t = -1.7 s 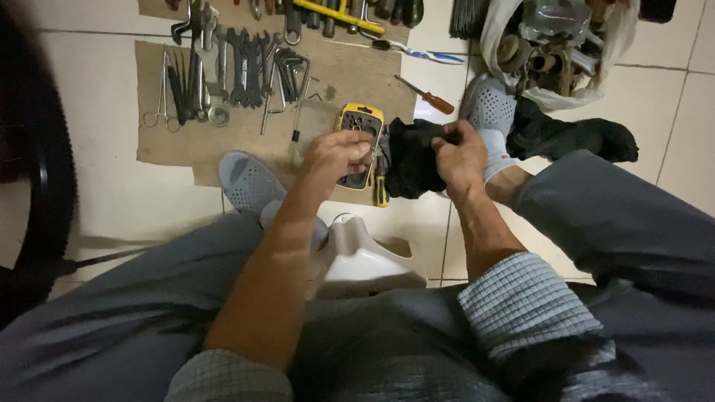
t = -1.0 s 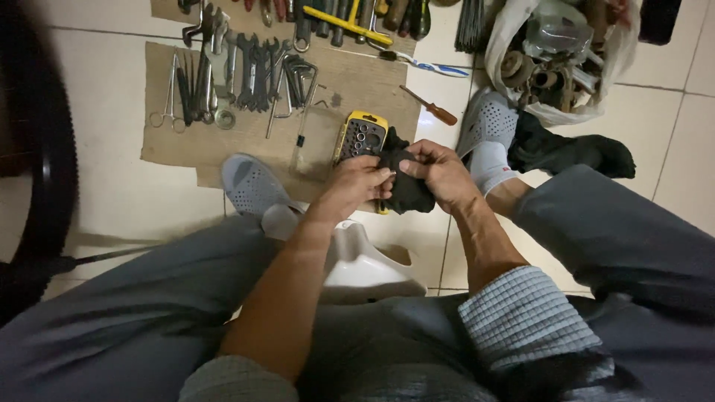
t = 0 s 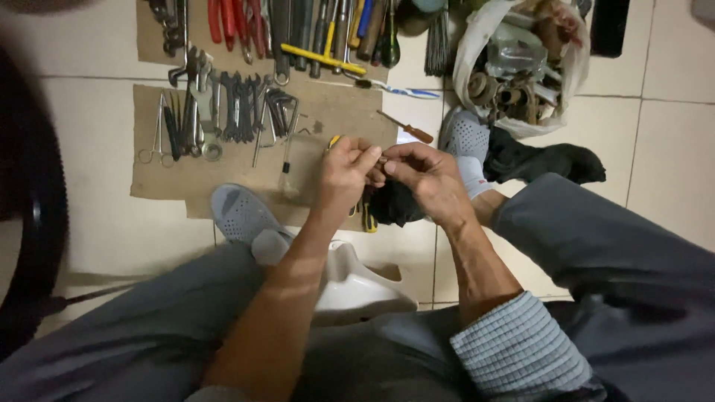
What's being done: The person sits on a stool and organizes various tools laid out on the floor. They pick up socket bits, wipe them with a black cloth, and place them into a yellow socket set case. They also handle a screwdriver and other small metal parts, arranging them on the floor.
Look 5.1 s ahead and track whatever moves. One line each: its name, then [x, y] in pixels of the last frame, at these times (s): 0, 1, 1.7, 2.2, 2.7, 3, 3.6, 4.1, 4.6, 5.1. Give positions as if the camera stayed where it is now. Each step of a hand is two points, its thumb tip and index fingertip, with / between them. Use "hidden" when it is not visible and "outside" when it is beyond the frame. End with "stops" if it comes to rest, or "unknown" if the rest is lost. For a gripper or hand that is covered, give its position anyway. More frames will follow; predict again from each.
small metal socket bit: [382, 161] [410, 131] [419, 127] [427, 131] [391, 130] [347, 138] [335, 158] [356, 170] hidden hidden
yellow and black screwdriver handle: [369, 216] [369, 216] [369, 216] [369, 216] [369, 216] [373, 210] [379, 216] [377, 184] [380, 183] [387, 213]
left hand: [376, 149]/[371, 150] [394, 135]/[403, 121] [423, 140]/[418, 121] [430, 141]/[426, 124] [380, 119]/[381, 120] [339, 130]/[342, 133] [328, 153]/[331, 154] [350, 164]/[355, 160] [337, 160]/[343, 156] [299, 166]/[306, 168]
right hand: [387, 168]/[388, 157] [414, 143]/[417, 121] [429, 135]/[418, 122] [430, 132]/[411, 119] [402, 152]/[400, 146] [382, 224]/[376, 216] [376, 224]/[381, 205] [381, 195]/[374, 178] [373, 195]/[373, 177] [371, 203]/[379, 202]

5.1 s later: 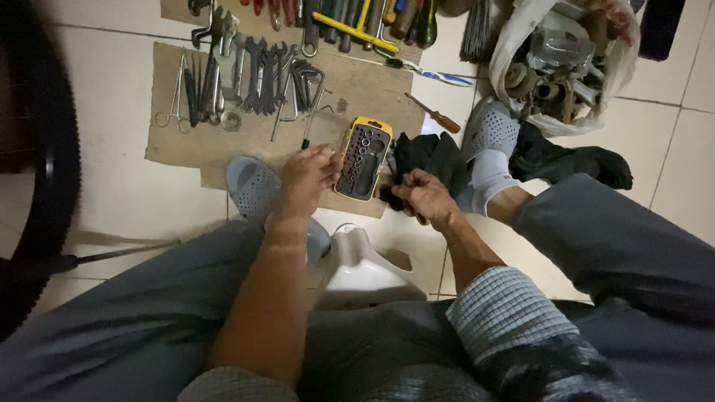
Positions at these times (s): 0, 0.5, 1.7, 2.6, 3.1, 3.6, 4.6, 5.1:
yellow and black screwdriver handle: [409, 203] [383, 183] [380, 178] [402, 135] [509, 119] hidden hidden hidden
small clear oil bottle with needle spout: [304, 148] [300, 158] [315, 139] hidden hidden hidden hidden hidden
left hand: [326, 148]/[332, 150] [309, 175]/[313, 170] [350, 134]/[341, 134] [352, 129]/[347, 138] [395, 119]/[394, 118] [427, 146]/[422, 143] [440, 156]/[461, 141] [441, 153]/[460, 144]
right hand: [393, 192]/[402, 191] [372, 189]/[384, 186] [374, 205]/[376, 188] [383, 161]/[388, 160] [424, 140]/[413, 122] [438, 169]/[430, 148] [467, 172]/[464, 168] [468, 175]/[460, 167]

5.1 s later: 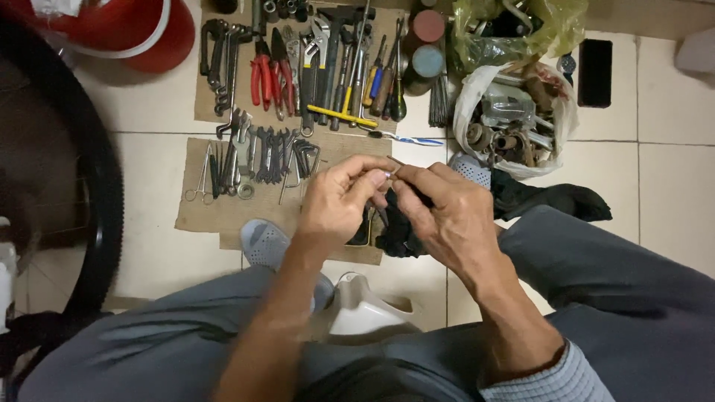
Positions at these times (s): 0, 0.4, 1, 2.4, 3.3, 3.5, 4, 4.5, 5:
small metal socket bit: [388, 175] [386, 172] [388, 173] [391, 180] [383, 164] [384, 167] [380, 160] [369, 152] [363, 145]
yellow and black screwdriver handle: [417, 193] [422, 188] [417, 198] [426, 209] [413, 220] [417, 215] [420, 206] [410, 207] [403, 203]
left hand: [381, 174]/[395, 166] [380, 173]/[395, 164] [383, 163]/[391, 154] [381, 165]/[387, 163] [373, 157]/[390, 152] [373, 157]/[385, 152] [371, 153]/[382, 150] [377, 159]/[385, 152] [369, 151]/[377, 145]
right hand: [397, 184]/[391, 180] [400, 183]/[402, 173] [385, 202]/[397, 182] [403, 207]/[415, 188] [409, 202]/[402, 196] [388, 218]/[410, 187] [397, 215]/[406, 189] [388, 208]/[410, 190] [382, 207]/[399, 185]

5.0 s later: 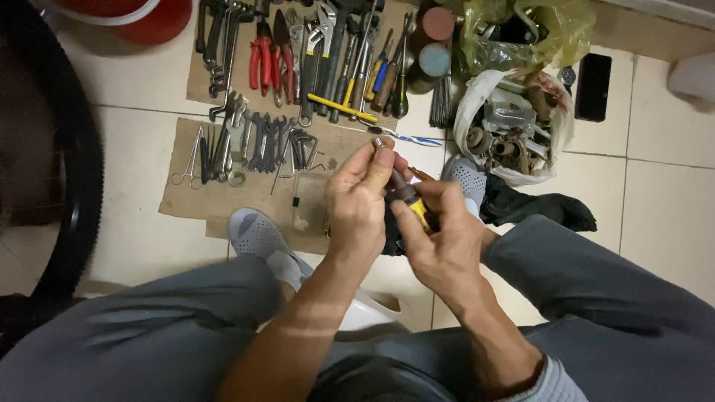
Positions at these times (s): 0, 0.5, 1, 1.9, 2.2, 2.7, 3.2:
yellow and black screwdriver handle: [414, 204] [410, 204] [413, 208] [417, 201] [418, 219] [420, 195] [424, 201]
left hand: [384, 149]/[391, 143] [383, 149]/[390, 141] [376, 140]/[384, 134] [412, 170]/[432, 172] [406, 167]/[424, 173] [414, 163]/[429, 165] [420, 163]/[432, 163]
right hand: [392, 206]/[411, 186] [389, 206]/[409, 187] [416, 199]/[407, 201] [423, 198]/[409, 216] [430, 194]/[401, 216] [404, 195]/[399, 210] [430, 190]/[406, 203]

